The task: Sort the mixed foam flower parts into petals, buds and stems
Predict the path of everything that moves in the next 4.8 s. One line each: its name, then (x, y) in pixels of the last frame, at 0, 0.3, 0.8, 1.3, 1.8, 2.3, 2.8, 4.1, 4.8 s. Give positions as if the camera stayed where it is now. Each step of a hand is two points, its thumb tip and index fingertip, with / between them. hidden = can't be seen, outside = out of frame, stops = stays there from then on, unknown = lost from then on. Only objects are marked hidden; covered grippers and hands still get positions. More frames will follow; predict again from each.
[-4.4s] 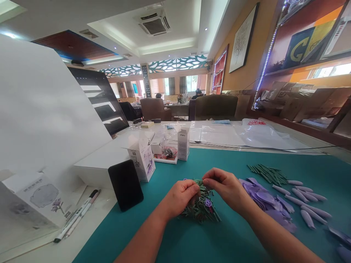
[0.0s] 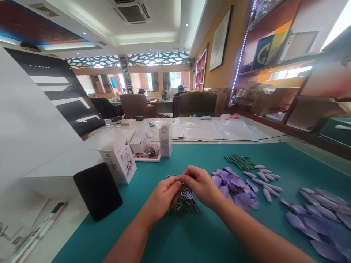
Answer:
short green stem segment: hidden hidden hidden (246, 157) (238, 143) (185, 169) (184, 171) (182, 176) (184, 175)
small red connector pin: (182, 177) (182, 176) (177, 173) (177, 171) (178, 175) hidden hidden (178, 180) (180, 179)
left hand: (184, 180)/(181, 193) (183, 181)/(184, 185) (180, 181)/(182, 175) (177, 179)/(180, 175) (178, 178)/(181, 181) (174, 180)/(179, 175) (175, 180)/(180, 176) (178, 181)/(182, 181) (178, 184)/(183, 180)
right hand: (180, 177)/(185, 184) (190, 168)/(193, 175) (245, 153)/(242, 155) (248, 158)/(243, 159) (237, 147)/(232, 145) (185, 169)/(182, 162) (184, 169)/(184, 163) (184, 174)/(182, 176) (186, 173)/(183, 175)

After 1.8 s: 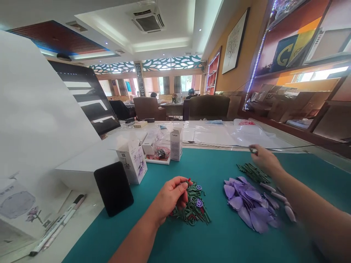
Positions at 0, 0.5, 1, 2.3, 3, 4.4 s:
short green stem segment: (253, 150) (197, 174) (196, 176) (193, 181) (195, 180) (194, 184)
left hand: (189, 183)/(192, 186) (185, 184)/(190, 179) (186, 185)/(191, 181) (189, 186)/(192, 186) (189, 189)/(194, 186) (188, 188)/(185, 202)
right hand: (252, 155)/(247, 152) (197, 174)/(194, 167) (196, 174)/(196, 168) (196, 179)/(193, 181) (197, 178)/(194, 180) (193, 183)/(194, 189)

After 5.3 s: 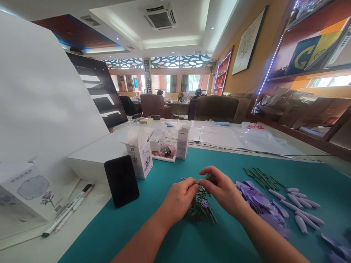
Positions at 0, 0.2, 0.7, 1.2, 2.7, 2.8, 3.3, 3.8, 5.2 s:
long green stem: (195, 183) (195, 182) (195, 183) (197, 188) (195, 183) (190, 179) (181, 201) (177, 200) (179, 197)
short green stem segment: (206, 179) (204, 179) (205, 180) (204, 181) (201, 176) (196, 171) (191, 169) stops
left hand: (199, 185)/(198, 196) (198, 185)/(196, 197) (197, 185)/(191, 197) (200, 188)/(199, 199) (199, 180)/(193, 194) (195, 175)/(189, 191) (190, 182)/(193, 173) stops
right hand: (199, 180)/(200, 177) (199, 178)/(204, 186) (198, 180)/(203, 188) (208, 170)/(211, 182) (207, 174)/(201, 175) (211, 171)/(205, 176) (214, 182)/(209, 184) (217, 210)/(212, 214) (197, 214)/(196, 221)

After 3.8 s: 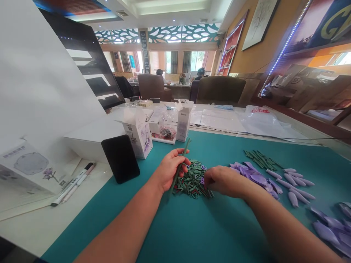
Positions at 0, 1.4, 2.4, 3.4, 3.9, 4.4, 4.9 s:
long green stem: (175, 178) (177, 174) (179, 170) (194, 163) stops
short green stem segment: (186, 147) (188, 147) (191, 148) (201, 157) stops
left hand: (185, 159)/(189, 152) (186, 160)/(190, 154) (189, 156)/(191, 156) (196, 162)/(197, 170) (197, 162)/(197, 171) (197, 162)/(196, 173) (197, 163)/(195, 174)
right hand: (214, 186)/(208, 190) (194, 189)/(193, 195) (194, 188)/(191, 191) (207, 151)/(205, 153) (205, 152)/(206, 156) (206, 153)/(207, 159) (204, 154)/(208, 160)

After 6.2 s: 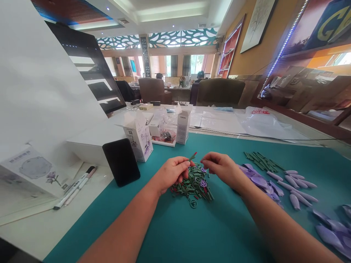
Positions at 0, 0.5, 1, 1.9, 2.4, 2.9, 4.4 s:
long green stem: (184, 167) (181, 166) (181, 165) (178, 162) (177, 165) (178, 165) (181, 163)
short green stem segment: (191, 158) (189, 156) (189, 156) (186, 153) (186, 155) stops
small red connector pin: (196, 153) (192, 151) (193, 152) (189, 149) (190, 150) stops
left hand: (191, 163)/(194, 167) (188, 160)/(191, 164) (187, 161)/(192, 163) (183, 161)/(189, 158) (184, 161)/(189, 159) (183, 162)/(189, 159) (185, 166)/(190, 158)
right hand: (202, 162)/(202, 166) (199, 185)/(194, 180) (199, 178)/(195, 180) (196, 178)/(182, 174) (197, 189)/(198, 198) (199, 196)/(198, 203) (193, 175)/(193, 177)

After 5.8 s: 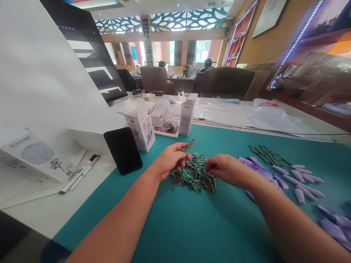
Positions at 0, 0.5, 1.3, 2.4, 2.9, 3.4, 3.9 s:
long green stem: (182, 153) (183, 155) (192, 157) hidden hidden hidden hidden
short green stem segment: (189, 145) (190, 146) (196, 154) (195, 156) stops
small red connector pin: (194, 140) (194, 141) (200, 149) (198, 154) (201, 154) hidden hidden
left hand: (186, 156)/(192, 147) (186, 157)/(193, 148) (195, 158)/(198, 159) (199, 156)/(200, 163) (197, 157)/(193, 167) stops
right hand: (211, 170)/(208, 176) (209, 182)/(207, 185) (206, 152)/(206, 151) (206, 150)/(205, 150) (205, 153)/(204, 153) (201, 155)/(202, 154) (201, 154)/(201, 152)

